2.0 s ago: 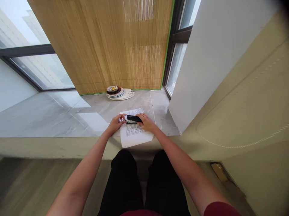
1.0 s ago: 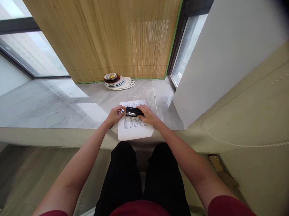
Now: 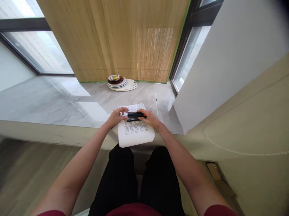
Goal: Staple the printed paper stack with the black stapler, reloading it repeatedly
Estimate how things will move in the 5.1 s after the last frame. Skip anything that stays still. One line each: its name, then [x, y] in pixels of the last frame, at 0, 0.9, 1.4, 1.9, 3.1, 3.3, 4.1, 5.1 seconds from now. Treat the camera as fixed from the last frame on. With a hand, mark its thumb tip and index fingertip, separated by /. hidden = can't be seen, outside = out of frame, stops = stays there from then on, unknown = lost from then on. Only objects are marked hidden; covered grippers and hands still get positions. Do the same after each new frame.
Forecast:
black stapler: [135, 116] [150, 98] [150, 101] stops
left hand: [127, 118]/[128, 111] [129, 118]/[129, 117] [141, 115]/[146, 109] stops
right hand: [138, 118]/[136, 114] [152, 100]/[153, 97] [150, 101]/[148, 98] [149, 101]/[146, 97] [149, 100]/[143, 98] [149, 101]/[143, 98] [148, 102]/[142, 99] [151, 100]/[145, 98]

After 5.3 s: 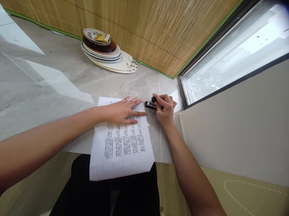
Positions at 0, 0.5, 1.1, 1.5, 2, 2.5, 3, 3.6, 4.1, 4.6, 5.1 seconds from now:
black stapler: [153, 103] [154, 102] [179, 98] [158, 101] [127, 111] [142, 117] [142, 117] [142, 117] [112, 107] stops
printed paper stack: [121, 138] [121, 138] [121, 138] [121, 138] [121, 138] [141, 134] [105, 126] [114, 128] [111, 130] stops
left hand: [137, 123]/[147, 114] [138, 119]/[146, 107] [126, 81]/[113, 92] [128, 84]/[115, 93] [115, 65]/[107, 82] [117, 69]/[105, 82] [86, 51]/[80, 71] [99, 63]/[100, 71] [107, 69]/[108, 74] [95, 62]/[100, 67] [85, 62]/[90, 60]
right hand: [158, 101]/[151, 95] [156, 101]/[153, 93] [176, 95]/[179, 97] [151, 100]/[157, 101] [125, 117]/[128, 115] [147, 102]/[148, 96] [105, 91]/[106, 85] [122, 93]/[123, 90] [112, 111]/[108, 105] [127, 105]/[118, 98] [123, 101]/[119, 90]

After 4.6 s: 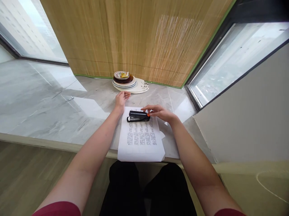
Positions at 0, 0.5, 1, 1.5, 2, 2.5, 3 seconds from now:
black stapler: [139, 116] [138, 116] [145, 105] [144, 100] [149, 101] [150, 101] [148, 102]
left hand: [123, 90]/[127, 92] [117, 92]/[121, 90] [125, 88]/[136, 90] [132, 95]/[141, 95] [129, 92]/[131, 95] [131, 103]/[134, 101] [131, 104]/[133, 102]
right hand: [149, 115]/[142, 110] [147, 112]/[142, 105] [147, 107]/[142, 103] [148, 104]/[139, 103] [150, 103]/[146, 97] [150, 104]/[148, 97] [147, 106]/[147, 99]

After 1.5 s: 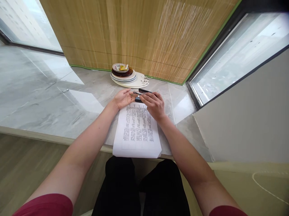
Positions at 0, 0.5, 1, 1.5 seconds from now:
black stapler: [143, 95] [148, 96] [149, 96] [147, 98]
left hand: [130, 90]/[140, 90] [127, 86]/[130, 89] [130, 99]/[133, 96] [130, 99]/[132, 97]
right hand: [147, 99]/[137, 98] [150, 99]/[145, 92] [149, 100]/[148, 92] [146, 102]/[146, 94]

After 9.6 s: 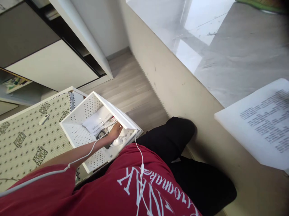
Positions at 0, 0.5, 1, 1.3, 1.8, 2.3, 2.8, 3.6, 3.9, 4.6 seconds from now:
small strip of staples: hidden [132, 138] [160, 138] [180, 138] [218, 132] hidden hidden hidden hidden hidden
left hand: [123, 126]/[124, 127] [133, 134]/[131, 140] [158, 133]/[163, 136] [177, 132]/[181, 133] [219, 126]/[211, 128] [239, 70]/[234, 75] [235, 67]/[241, 65] [240, 67]/[242, 64] [237, 67]/[241, 66] [243, 70]/[250, 69]

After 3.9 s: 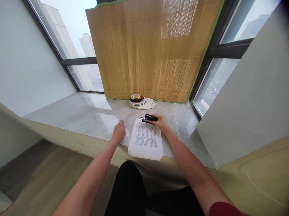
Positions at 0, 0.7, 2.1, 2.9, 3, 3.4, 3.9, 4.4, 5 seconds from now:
black stapler: [149, 119] [148, 130] [150, 130] [150, 131] [149, 131] [151, 129] [151, 130] [151, 129] [153, 127]
left hand: [122, 126]/[123, 124] [125, 126]/[127, 124] [142, 130]/[142, 129] [141, 132]/[143, 129] [141, 132]/[142, 128] [136, 129]/[138, 130] [129, 127]/[129, 125] [131, 127]/[133, 125] [142, 136]/[142, 130]
right hand: [149, 122]/[149, 117] [148, 133]/[148, 126] [148, 132]/[148, 126] [149, 133]/[149, 127] [149, 134]/[147, 127] [150, 131]/[149, 125] [150, 132]/[149, 126] [150, 131]/[149, 125] [153, 129]/[152, 123]

